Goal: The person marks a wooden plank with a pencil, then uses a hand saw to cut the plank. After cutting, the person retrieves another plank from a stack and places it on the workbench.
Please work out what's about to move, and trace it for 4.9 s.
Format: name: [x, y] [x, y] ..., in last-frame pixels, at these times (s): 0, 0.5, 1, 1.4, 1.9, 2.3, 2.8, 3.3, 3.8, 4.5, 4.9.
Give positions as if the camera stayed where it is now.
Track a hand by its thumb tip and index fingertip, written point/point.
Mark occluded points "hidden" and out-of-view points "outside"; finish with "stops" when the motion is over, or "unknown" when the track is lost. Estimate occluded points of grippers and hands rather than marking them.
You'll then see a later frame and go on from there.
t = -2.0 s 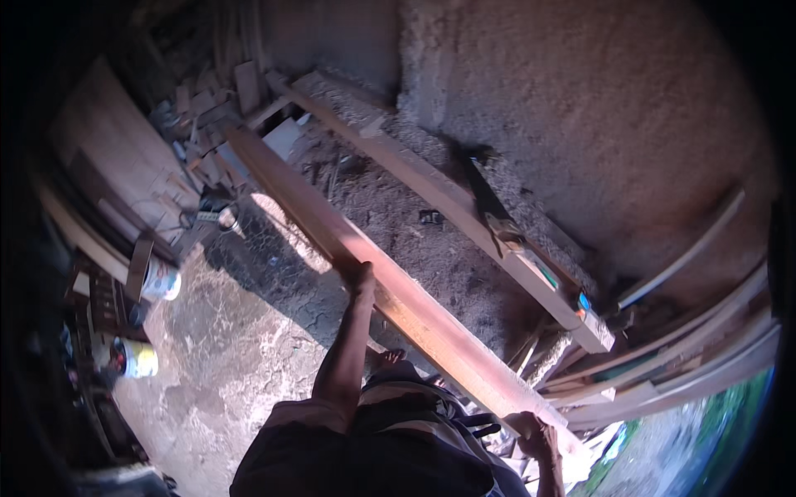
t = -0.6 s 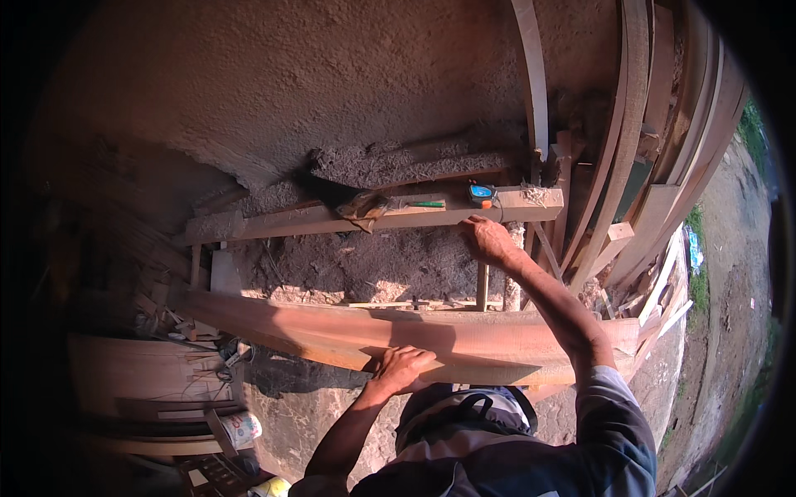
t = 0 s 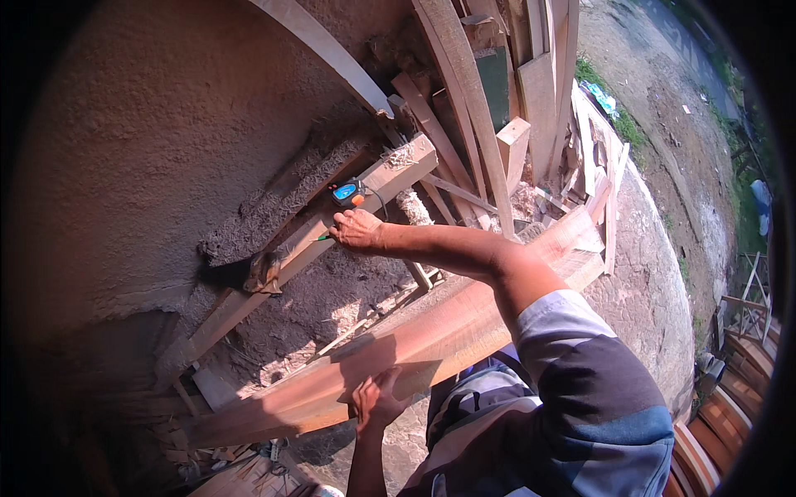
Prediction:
long yellowish wooden plank: [417, 376] [445, 350] [427, 357] [402, 383] [385, 382] [381, 324] [395, 290] [307, 25] outside [549, 46] [557, 53]
green pencil: [327, 236] [599, 263] [526, 291] [436, 318] [365, 375] [370, 345] [527, 143] [581, 135] [643, 260] [599, 364] [576, 311]
left hand: [409, 394]/[397, 371] [407, 386]/[395, 369] [409, 384]/[395, 364] [385, 394]/[352, 374] [283, 440]/[290, 419] [249, 417]/[250, 392] [209, 460]/[175, 397] [458, 16]/[335, 18] outside outside [506, 140]/[480, 118]
right hand: [345, 238]/[343, 229] [598, 270]/[593, 266] [596, 265]/[593, 267] [463, 339]/[447, 322] [388, 380]/[374, 372] [412, 343]/[386, 334] [534, 186]/[530, 162] [562, 175]/[564, 146] [632, 264]/[635, 248] [593, 371]/[585, 363] [580, 349]/[572, 341]

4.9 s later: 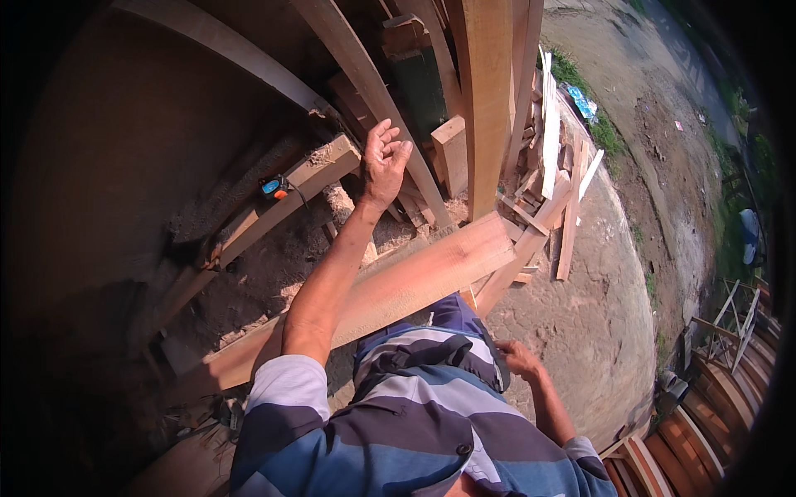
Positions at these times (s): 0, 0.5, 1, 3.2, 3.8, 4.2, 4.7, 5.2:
long reddish wooden plank: [348, 313] [348, 313] [348, 313] [263, 357] [283, 349] [277, 354] [276, 344] [260, 331]
green pencil: [473, 323] [400, 220] [314, 159] [309, 169] stops
hand saw with wooden handle: [193, 253] [193, 253] [193, 253] [193, 253] [193, 253] [194, 252] [160, 297] [444, 410]
left hand: [408, 144]/[388, 121] [296, 342]/[279, 340] [298, 371]/[292, 381] [248, 355]/[231, 353] [348, 329]/[336, 317] [340, 336]/[333, 325] [345, 327]/[331, 309] [338, 310]/[322, 294]
right hand: [495, 354]/[489, 345] [428, 222]/[421, 211] [337, 154]/[324, 146] [433, 251]/[422, 244] [244, 264]/[232, 255] [220, 266]/[211, 260] [228, 324]/[204, 307] [460, 426]/[496, 400]

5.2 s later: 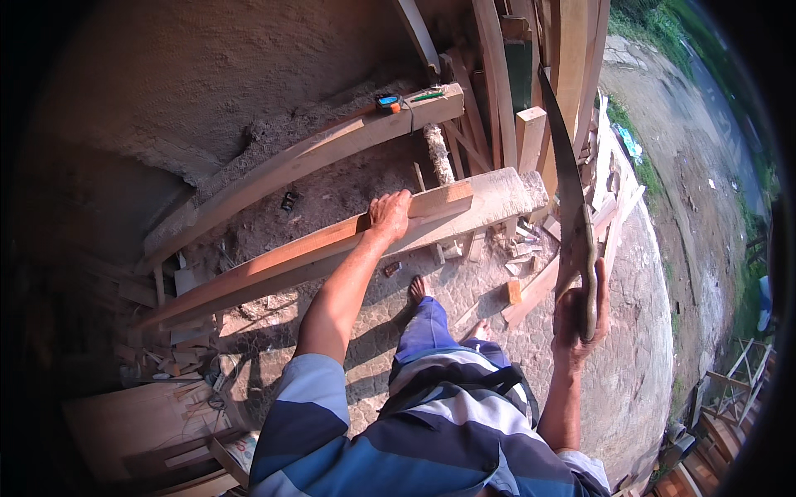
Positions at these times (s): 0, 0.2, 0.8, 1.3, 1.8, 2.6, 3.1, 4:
long reddish wooden plank: [311, 248] [305, 249] [298, 242] [297, 239] [309, 252] stops
hand saw with wooden handle: [575, 217] [548, 247] [487, 261] [473, 254] [458, 262] [459, 278] [460, 287] [470, 327]
left hand: [418, 221]/[407, 203] [418, 217]/[404, 196] [419, 204]/[403, 181] [417, 203]/[406, 175] [426, 222]/[421, 184] [426, 211]/[425, 176] [428, 211]/[424, 172] [427, 211]/[427, 181]
right hand: [568, 294]/[599, 265] [552, 323]/[574, 294] [497, 334]/[519, 304] [489, 331]/[511, 305] [475, 331]/[496, 301] [473, 335]/[493, 305] [474, 341]/[493, 311] [481, 394]/[503, 370]

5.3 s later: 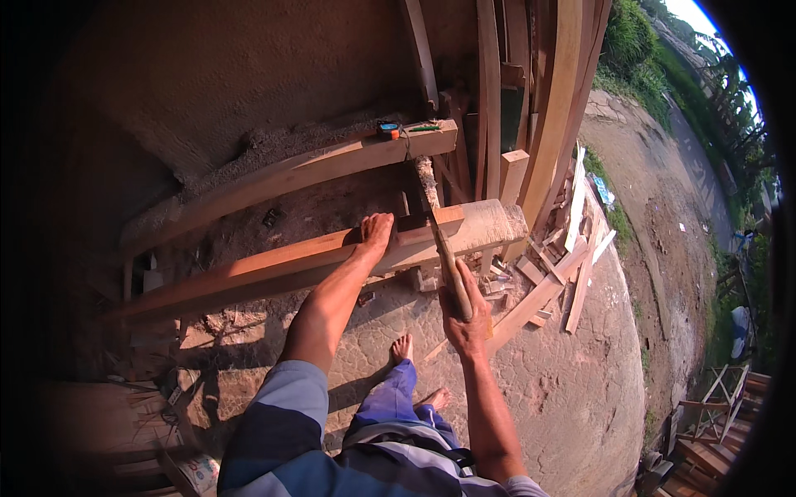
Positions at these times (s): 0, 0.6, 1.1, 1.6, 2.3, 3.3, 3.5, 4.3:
hand saw with wooden handle: [439, 236] [458, 305] [461, 322] [462, 316] [430, 210] [446, 260] [433, 226] [450, 290]
left hand: [386, 226]/[385, 229] [401, 236]/[390, 218] [398, 230]/[392, 219] [401, 230]/[395, 216] [399, 231]/[390, 225] [398, 233]/[392, 219] [388, 232]/[388, 223] [396, 234]/[392, 219]
right hand: [443, 293]/[461, 262] [465, 378]/[487, 350] [466, 391]/[489, 364] [468, 396]/[491, 372] [444, 290]/[460, 261] [455, 329]/[472, 300] [447, 303]/[463, 274] [454, 342]/[471, 313]

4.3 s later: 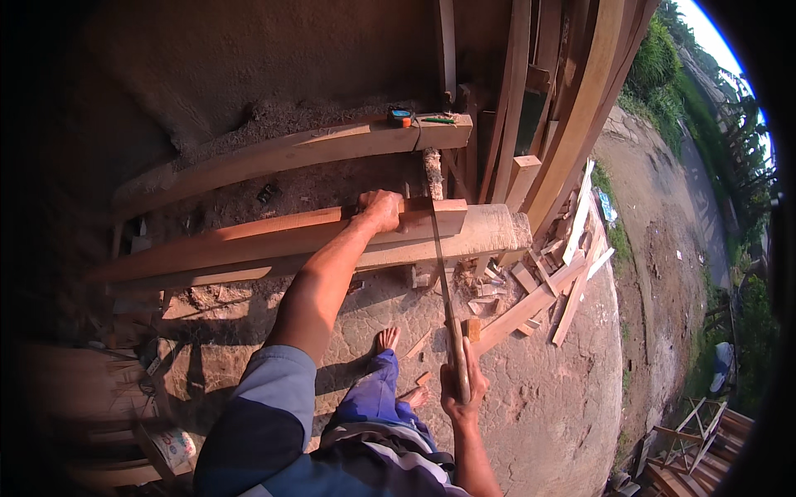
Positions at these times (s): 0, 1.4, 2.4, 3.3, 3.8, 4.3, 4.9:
long reddish wooden plank: [280, 234] [346, 230] [330, 232] [351, 225] stops
hand saw with wooden handle: [448, 298] [528, 231] [521, 190] [540, 303] [538, 312] stops
left hand: [396, 227]/[392, 211] [461, 210]/[462, 209] [479, 212]/[477, 211] [471, 214]/[466, 202] stops
right hand: [446, 353]/[467, 325] [525, 279]/[539, 255] [536, 260]/[546, 235] [541, 380]/[561, 352] [537, 388]/[555, 362] [537, 378]/[556, 352] [540, 380]/[558, 350]

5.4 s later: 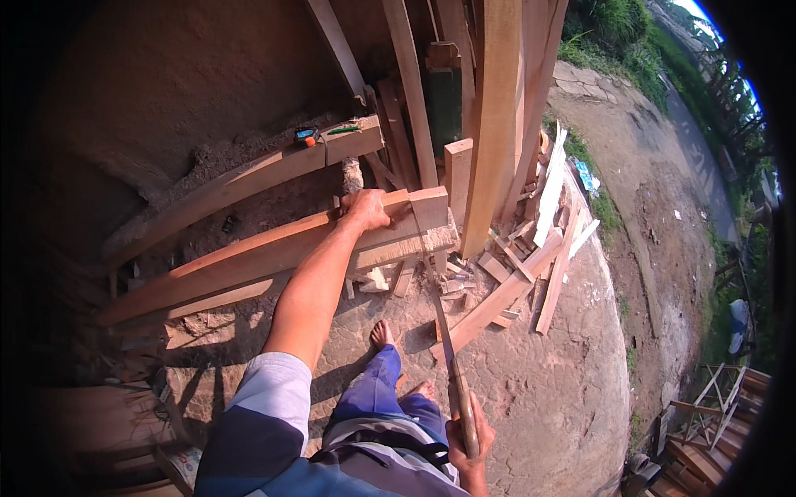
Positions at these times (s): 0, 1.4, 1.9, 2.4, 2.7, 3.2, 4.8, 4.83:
long reddish wooden plank: [267, 252] [266, 263] [264, 262] [256, 271] [249, 267] [268, 262] [266, 470] [266, 470]
hand saw with wooden handle: [444, 329] [422, 231] [417, 208] [504, 307] [502, 316] [491, 332] outside outside
left hand: [381, 220]/[379, 207] [386, 215]/[383, 210] [382, 208]/[383, 210] [396, 237]/[390, 205] [366, 243]/[371, 198] [382, 253]/[388, 211] outside outside
right hand: [445, 410]/[464, 378] [428, 292]/[441, 260] [418, 254]/[432, 224] [508, 426]/[500, 424] [504, 415]/[486, 424] [469, 421]/[450, 428] outside outside

